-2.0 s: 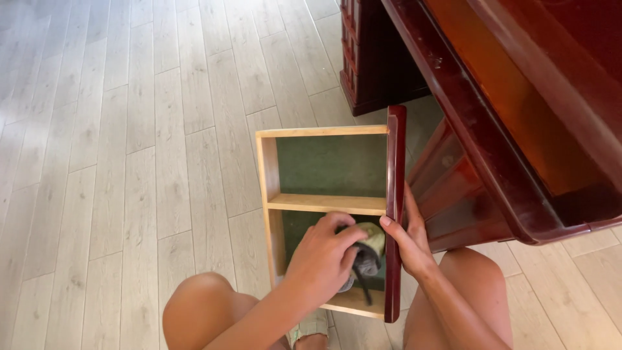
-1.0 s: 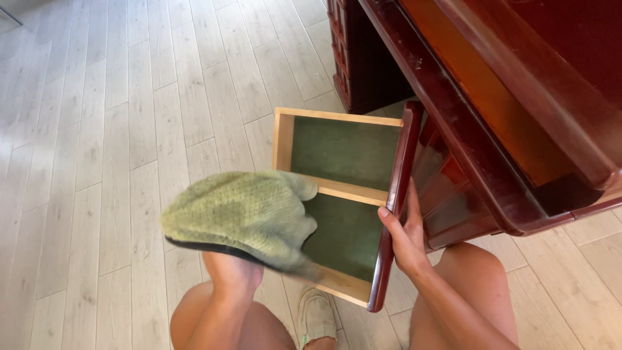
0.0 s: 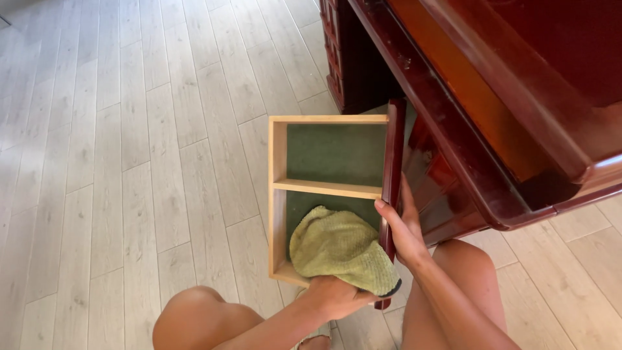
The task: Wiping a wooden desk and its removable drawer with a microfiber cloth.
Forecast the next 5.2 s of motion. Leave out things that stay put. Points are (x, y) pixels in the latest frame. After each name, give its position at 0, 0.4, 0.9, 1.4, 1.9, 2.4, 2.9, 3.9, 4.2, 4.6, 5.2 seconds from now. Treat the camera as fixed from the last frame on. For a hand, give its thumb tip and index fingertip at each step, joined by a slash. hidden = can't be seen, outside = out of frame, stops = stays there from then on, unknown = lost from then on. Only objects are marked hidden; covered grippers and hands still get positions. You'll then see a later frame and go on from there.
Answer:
green and gray microfiber cloth: (340, 251) (340, 242) (345, 275) (302, 241) (329, 262) (313, 225) (295, 234) (306, 235) (313, 229) (306, 229) (329, 237)
left hand: (376, 292)/(374, 264) (376, 296)/(372, 270) (388, 310)/(380, 283) (340, 275)/(324, 259) (366, 302)/(348, 302) (352, 236)/(342, 242) (319, 214)/(324, 222) (328, 226)/(340, 229) (332, 226)/(342, 227) (328, 219)/(338, 225) (345, 235)/(344, 224)
right hand: (380, 205)/(398, 173) (365, 211)/(395, 172) (367, 207)/(392, 178) (369, 213)/(395, 179) (362, 220)/(391, 182) (358, 211)/(397, 177) (352, 220)/(392, 180) (346, 231)/(384, 191) (352, 227)/(391, 189) (348, 231)/(386, 191) (360, 225)/(398, 184)

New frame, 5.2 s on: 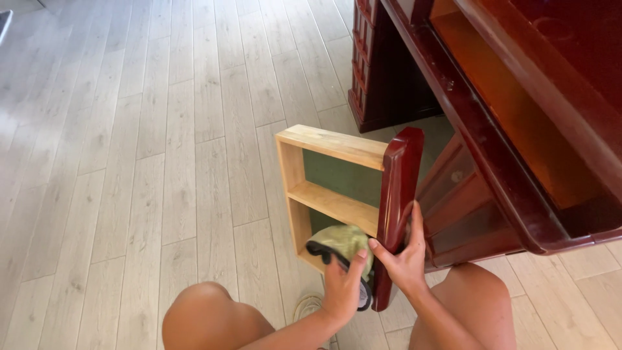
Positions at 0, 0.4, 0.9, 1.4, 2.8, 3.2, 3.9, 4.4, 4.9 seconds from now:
wooden drawer with red front and green lining: (345, 209) (347, 212) (344, 213) (343, 211) (346, 194) (328, 186) (352, 191) (365, 194) (343, 236)
green and gray microfiber cloth: (342, 251) (303, 198) (323, 207) (335, 204) (293, 202) (297, 194) (297, 204) (249, 166) (254, 180)
left hand: (359, 251)/(358, 239) (325, 195)/(314, 201) (336, 208)/(333, 232) (359, 225)/(363, 226) (299, 179)/(314, 178) (311, 175)/(318, 178) (281, 188)/(284, 182) (244, 177)/(240, 166) (256, 158)/(268, 167)
right hand: (374, 242)/(414, 203) (367, 247)/(409, 204) (368, 247)/(402, 197) (367, 239)/(407, 196) (358, 249)/(401, 212) (350, 247)/(385, 214) (364, 250)/(405, 209) (385, 256)/(419, 207) (405, 244)/(397, 212)

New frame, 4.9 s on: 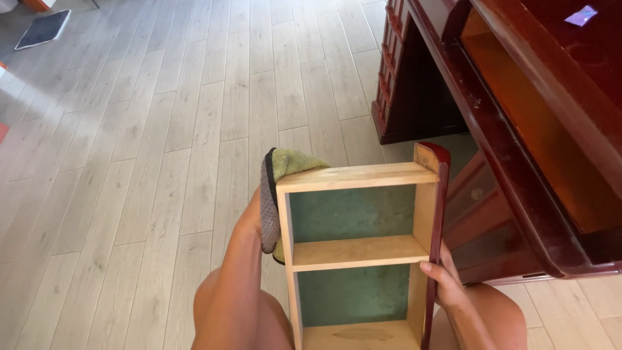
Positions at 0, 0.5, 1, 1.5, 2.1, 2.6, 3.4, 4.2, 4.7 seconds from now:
wooden drawer with red front and green lining: (362, 253) (363, 254) (381, 217) (352, 258) (390, 215) (357, 262) (375, 227) (392, 219) (369, 226)
green and gray microfiber cloth: (277, 190) (291, 203) (339, 226) (289, 179) (355, 229) (302, 180) (325, 192) (343, 233) (316, 218)
left hand: (281, 168)/(291, 178) (289, 171)/(303, 181) (346, 218)/(349, 206) (303, 173)/(300, 158) (375, 271)/(373, 244) (319, 182)/(316, 170) (324, 201)/(349, 199) (383, 263)/(374, 247) (317, 204)/(312, 191)
right hand: (426, 268)/(420, 232) (420, 229)/(415, 227) (425, 209)/(419, 224) (394, 238)/(383, 238) (429, 218)/(413, 231) (402, 238)/(398, 237) (415, 227)/(408, 234) (424, 230)/(407, 232) (410, 236)/(390, 239)

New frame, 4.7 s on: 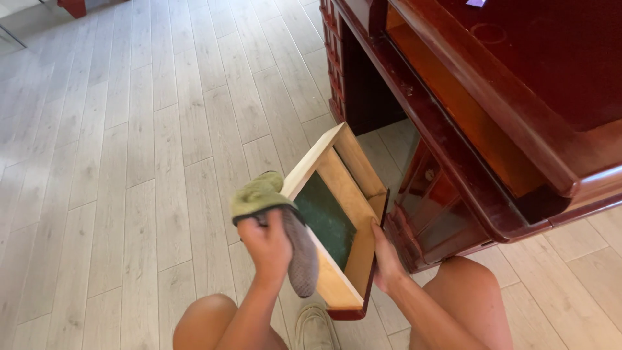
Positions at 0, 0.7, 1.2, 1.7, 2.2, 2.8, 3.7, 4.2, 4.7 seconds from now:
wooden drawer with red front and green lining: (335, 219) (341, 219) (340, 211) (342, 219) (319, 228) (318, 223) (332, 236) (327, 234) (336, 221)
green and gray microfiber cloth: (277, 219) (279, 251) (311, 244) (318, 265) (329, 325) (319, 284) (300, 215) (258, 195) (266, 177)
left hand: (275, 205)/(269, 193) (311, 223)/(303, 224) (347, 249)/(348, 225) (368, 251)/(356, 238) (295, 214)/(309, 217) (284, 209)/(305, 208) (309, 233)/(302, 184) (263, 194)/(260, 186) (259, 188)/(276, 190)
right hand: (373, 222)/(358, 228) (364, 238)/(386, 207) (355, 236)/(396, 189) (375, 231)/(387, 201) (366, 222)/(364, 216) (353, 227)/(356, 211) (374, 221)/(362, 226) (373, 225)/(369, 225) (387, 215)/(387, 200)

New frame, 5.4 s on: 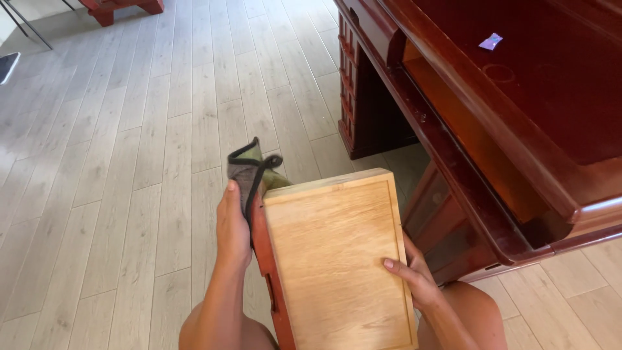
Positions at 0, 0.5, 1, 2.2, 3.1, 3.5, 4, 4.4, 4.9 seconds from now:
wooden drawer with red front and green lining: (335, 267) (346, 241) (335, 268) (322, 289) (340, 268) (336, 260) (345, 266) (351, 268) (333, 258)
green and gray microfiber cloth: (251, 180) (296, 223) (248, 212) (307, 277) (239, 206) (346, 253) (299, 220) (315, 215) (260, 219)
left hand: (236, 187)/(256, 183) (305, 241)/(278, 208) (230, 216)/(238, 193) (329, 269)/(315, 271) (210, 210)/(217, 192) (362, 266)/(374, 238) (320, 230)/(318, 207) (326, 220)/(312, 199) (235, 194)/(243, 196)
right hand: (386, 263)/(388, 229) (395, 231)/(400, 209) (390, 265)/(385, 229) outside/(341, 260) (348, 298)/(376, 254) (365, 285)/(389, 254) (345, 301)/(384, 260) (344, 301)/(382, 267) (353, 313)/(394, 267)

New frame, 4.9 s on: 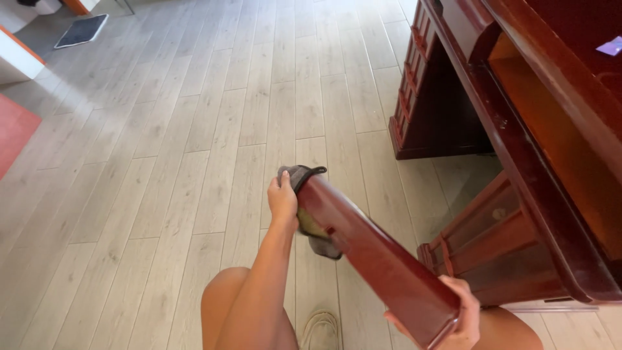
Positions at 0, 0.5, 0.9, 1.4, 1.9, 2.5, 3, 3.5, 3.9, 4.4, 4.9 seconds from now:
wooden drawer with red front and green lining: (377, 258) (388, 248) (367, 247) (367, 256) (399, 254) (400, 253) (401, 263) (404, 265) (399, 254) (353, 169) (378, 144)
green and gray microfiber cloth: (306, 204) (342, 222) (312, 200) (332, 210) (357, 227) (376, 249) (385, 239) (374, 232) (364, 241) (313, 223) (286, 203)
left hand: (286, 176)/(293, 179) (335, 225)/(346, 212) (323, 195)/(329, 201) (374, 221)/(355, 211) (375, 233)/(387, 235) (410, 266)/(410, 242) (404, 262)/(396, 216) (390, 251)/(388, 226) (370, 235)/(380, 225) (344, 216)/(312, 192) (304, 191)/(322, 208)
right hand: (389, 317)/(444, 281) (390, 310)/(448, 281) (368, 327)/(415, 287) (382, 281)/(384, 254) (415, 276)/(418, 251) (431, 277)/(431, 259) (423, 273)/(423, 252) (413, 276)/(418, 252) (406, 281)/(420, 248) (350, 253)/(349, 200) (358, 255)/(346, 202)

